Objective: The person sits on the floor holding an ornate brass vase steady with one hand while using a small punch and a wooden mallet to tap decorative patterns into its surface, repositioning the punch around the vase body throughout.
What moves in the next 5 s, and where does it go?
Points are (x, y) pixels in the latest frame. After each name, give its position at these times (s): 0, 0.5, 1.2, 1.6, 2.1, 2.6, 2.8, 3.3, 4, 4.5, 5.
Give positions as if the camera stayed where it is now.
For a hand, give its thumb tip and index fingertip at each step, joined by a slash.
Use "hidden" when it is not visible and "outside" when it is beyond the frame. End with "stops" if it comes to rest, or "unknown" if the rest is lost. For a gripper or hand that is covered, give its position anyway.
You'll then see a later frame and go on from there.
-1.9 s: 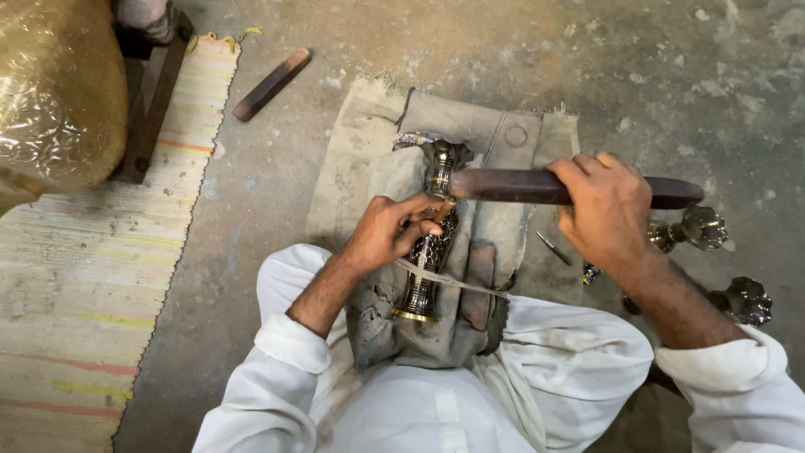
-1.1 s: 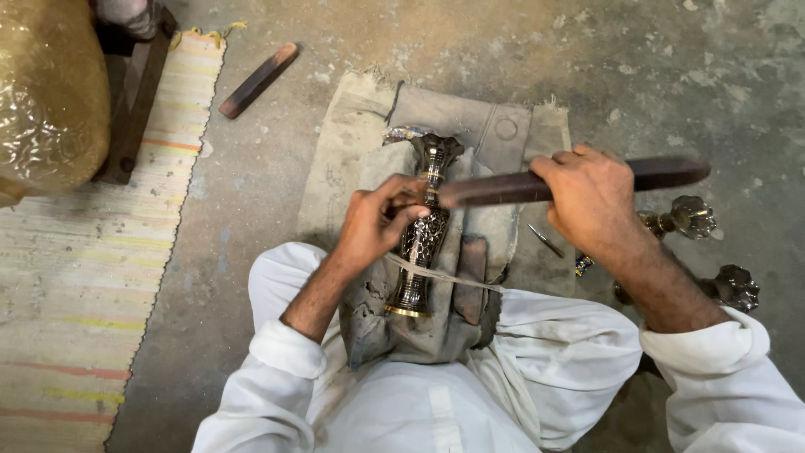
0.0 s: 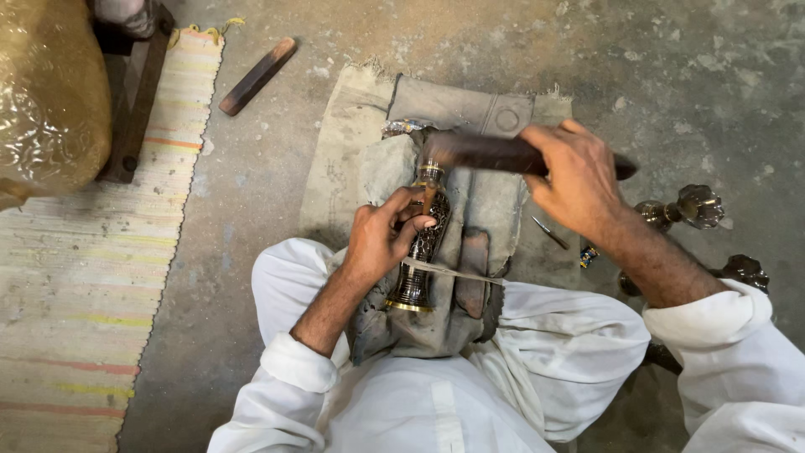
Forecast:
long dark wooden mallet stick: (533, 157) (545, 156) (555, 163) (561, 168) (554, 153) (530, 180) (523, 158) (552, 166) (544, 163) (545, 152) (540, 143)
right hand: (530, 176)/(523, 147) (536, 172)/(534, 149) (540, 171)/(540, 148) (551, 182)/(544, 150) (552, 167)/(545, 143) (532, 196)/(522, 169) (524, 176)/(524, 150) (541, 179)/(530, 156) (535, 174)/(535, 150) (546, 177)/(538, 155) (544, 162)/(533, 147)

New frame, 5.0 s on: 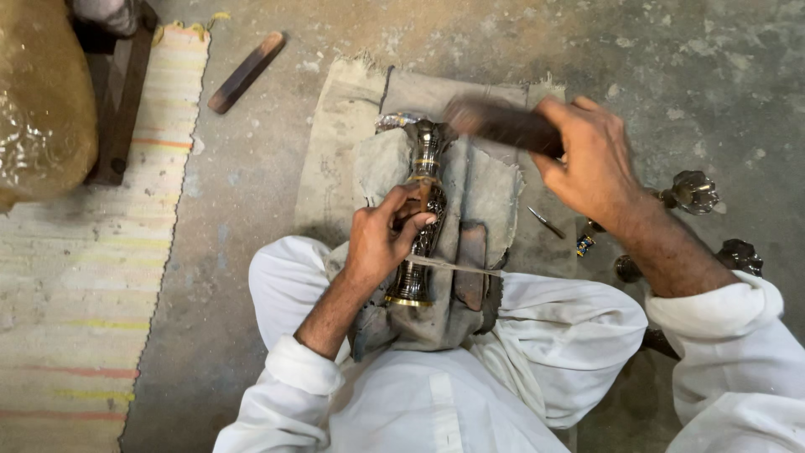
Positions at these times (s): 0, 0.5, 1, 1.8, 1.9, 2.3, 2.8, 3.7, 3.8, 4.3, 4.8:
long dark wooden mallet stick: (535, 133) (536, 180) (547, 176) (545, 171) (544, 167) (549, 173) (564, 179) (432, 324) (429, 326) (489, 254) (537, 155)
small wooden-handled punch: (421, 196) (426, 212) (430, 217) (433, 215) (435, 214) (433, 214) (430, 213) (378, 235) (378, 234) (409, 216) (423, 209)
left hand: (430, 216)/(417, 186) (435, 229)/(424, 207) (431, 231)/(421, 215) (433, 230)/(425, 209) (434, 231)/(426, 210) (432, 231)/(424, 210) (431, 229)/(424, 207) (399, 242)/(386, 239) (396, 238)/(381, 236) (425, 232)/(418, 200) (429, 227)/(419, 197)
right hand: (538, 152)/(528, 137) (535, 191)/(531, 172) (545, 177)/(536, 165) (536, 178)/(543, 157) (545, 183)/(542, 162) (551, 185)/(544, 166) (560, 190)/(546, 167) (422, 328)/(438, 307) (426, 329)/(435, 312) (469, 286)/(478, 281) (519, 175)/(538, 161)

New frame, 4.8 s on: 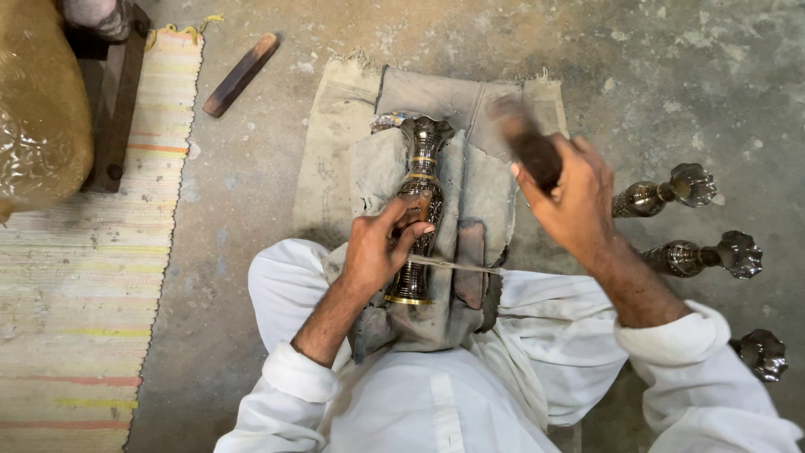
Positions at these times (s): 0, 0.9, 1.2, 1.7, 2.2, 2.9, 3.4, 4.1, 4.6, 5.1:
long dark wooden mallet stick: (535, 151) (546, 163) (540, 156) (559, 172) (555, 172) (565, 169) (535, 201) (551, 190) (563, 180) (561, 184)
small wooden-handled punch: (421, 208) (425, 207) (428, 208) (430, 209) (417, 207) (416, 202) (442, 219) stops
left hand: (428, 226)/(417, 196) (432, 227)/(423, 198) (432, 227)/(424, 197) (432, 227)/(425, 197) (422, 221)/(419, 189) (421, 218)/(411, 192) (440, 239)/(441, 208) stops
right hand: (517, 172)/(535, 157) (542, 176)/(531, 149) (538, 176)/(538, 155) (556, 183)/(540, 158) (550, 175)/(540, 158) (553, 186)/(531, 152) (529, 212)/(533, 198) (538, 206)/(545, 185) (536, 200)/(551, 188) (548, 199)/(561, 181)

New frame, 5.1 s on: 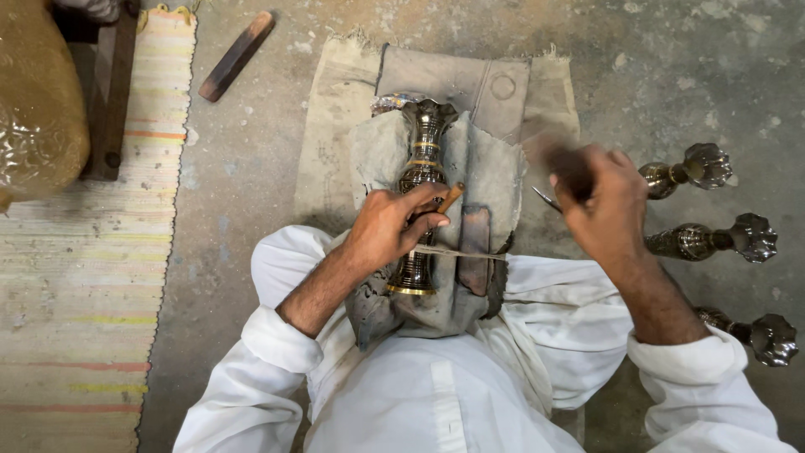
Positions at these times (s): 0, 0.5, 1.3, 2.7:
long dark wooden mallet stick: (569, 166) (520, 229) (554, 223) (563, 202)
small wooden-handled punch: (448, 200) (421, 194) (454, 213) (450, 205)
left hand: (446, 221)/(444, 190) (425, 216)/(428, 183) (447, 230)/(451, 207) (446, 223)/(447, 195)
right hand: (554, 182)/(569, 163) (499, 257)/(504, 246) (548, 225)/(554, 207) (556, 209)/(556, 187)

